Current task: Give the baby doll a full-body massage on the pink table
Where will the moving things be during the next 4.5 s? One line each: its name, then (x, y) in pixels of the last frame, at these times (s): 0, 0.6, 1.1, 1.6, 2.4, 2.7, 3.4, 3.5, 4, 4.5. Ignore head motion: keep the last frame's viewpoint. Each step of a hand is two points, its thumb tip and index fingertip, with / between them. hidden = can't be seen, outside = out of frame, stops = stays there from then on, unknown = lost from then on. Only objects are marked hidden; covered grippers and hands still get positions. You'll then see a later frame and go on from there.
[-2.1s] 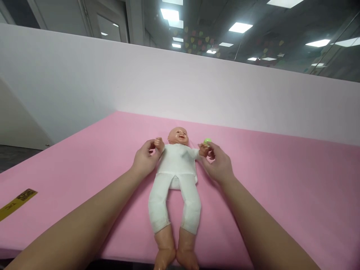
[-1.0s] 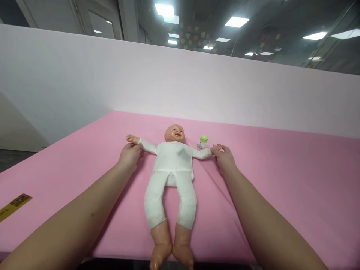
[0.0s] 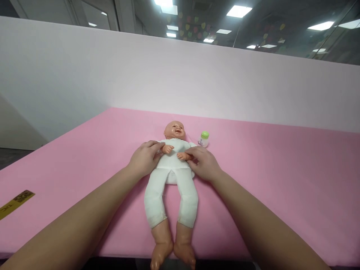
left hand: (162, 152)/(166, 145) (154, 143)/(153, 141) (142, 147)/(142, 140) (157, 146)/(157, 143) (150, 141)/(148, 138) (136, 141)/(123, 134) (135, 137)/(132, 131) (139, 145)/(136, 137) (156, 265)/(158, 213) (127, 225)/(127, 200)
right hand: (189, 158)/(184, 154) (206, 144)/(211, 135) (212, 149)/(213, 149) (197, 151)/(197, 139) (199, 150)/(203, 137) (209, 146)/(213, 141) (207, 146)/(212, 139) stops

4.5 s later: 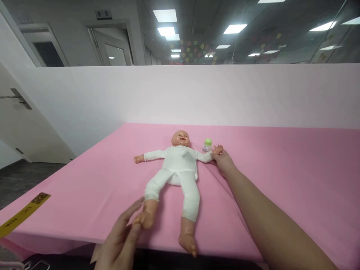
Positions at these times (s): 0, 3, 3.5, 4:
baby doll in white outfit: (179, 167) (184, 174) stops
left hand: (141, 222)/(141, 201) (161, 194)/(158, 181) unknown
right hand: (210, 154)/(215, 147) (203, 154)/(202, 145) unknown

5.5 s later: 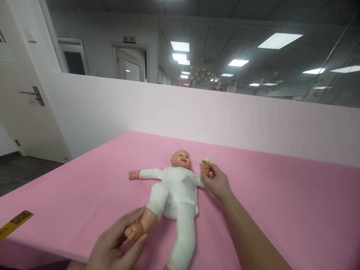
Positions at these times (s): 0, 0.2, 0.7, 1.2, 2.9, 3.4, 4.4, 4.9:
left hand: (144, 233)/(147, 211) (154, 217)/(153, 198) (162, 198)/(158, 186) (128, 265)/(129, 240) (128, 251)/(128, 229) (159, 201)/(156, 186) (131, 249)/(130, 225) (143, 230)/(144, 208)
right hand: (204, 174)/(205, 163) (190, 183)/(187, 176) (194, 178)/(192, 170) (216, 178)/(219, 174) unknown

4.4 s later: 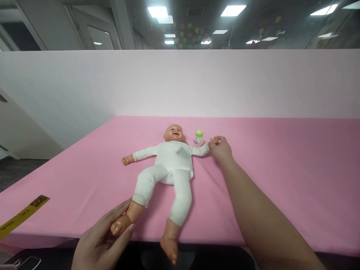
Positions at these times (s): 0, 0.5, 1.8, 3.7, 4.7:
left hand: (131, 223)/(128, 204) (141, 207)/(139, 188) (127, 236)/(130, 217) (43, 173)/(119, 183) (136, 160)/(134, 159)
right hand: (209, 144)/(215, 138) (199, 143)/(202, 134) unknown

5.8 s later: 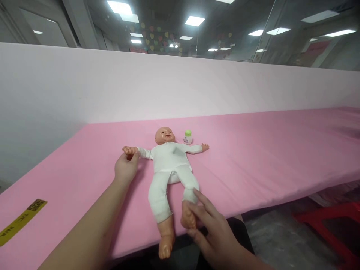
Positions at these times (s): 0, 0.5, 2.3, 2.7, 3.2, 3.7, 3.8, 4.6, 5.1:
baby doll in white outfit: (170, 164) (170, 165) (157, 161) (158, 159) (167, 158) stops
left hand: (138, 152)/(136, 155) (144, 153)/(142, 150) (123, 144)/(122, 146) (142, 143)/(140, 141) (161, 151)/(162, 141) (132, 143)/(130, 147) (131, 144)/(129, 148) (153, 145)/(152, 140) (158, 151)/(160, 141)
right hand: (190, 230)/(186, 204) (204, 206)/(205, 189) (172, 218)/(173, 211) (172, 203)/(169, 184) (174, 168)/(171, 156) (185, 187)/(179, 180) (187, 196)/(182, 190) (185, 197)/(184, 193) (176, 165)/(170, 158)

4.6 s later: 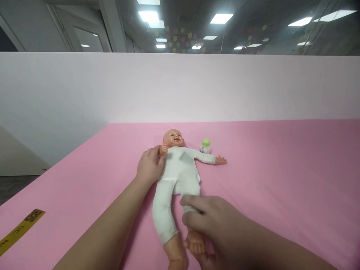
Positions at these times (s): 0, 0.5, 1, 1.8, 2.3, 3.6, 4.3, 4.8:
left hand: (164, 155)/(164, 148) (169, 162)/(173, 150) (148, 151)/(145, 148) (151, 151)/(150, 151) (168, 160)/(171, 149) unknown
right hand: (197, 248)/(196, 241) (188, 188)/(181, 177) (204, 222)/(200, 224) (202, 235)/(197, 229) (185, 193)/(180, 180) (199, 246)/(204, 238) (197, 192)/(188, 181) (185, 192)/(176, 185)

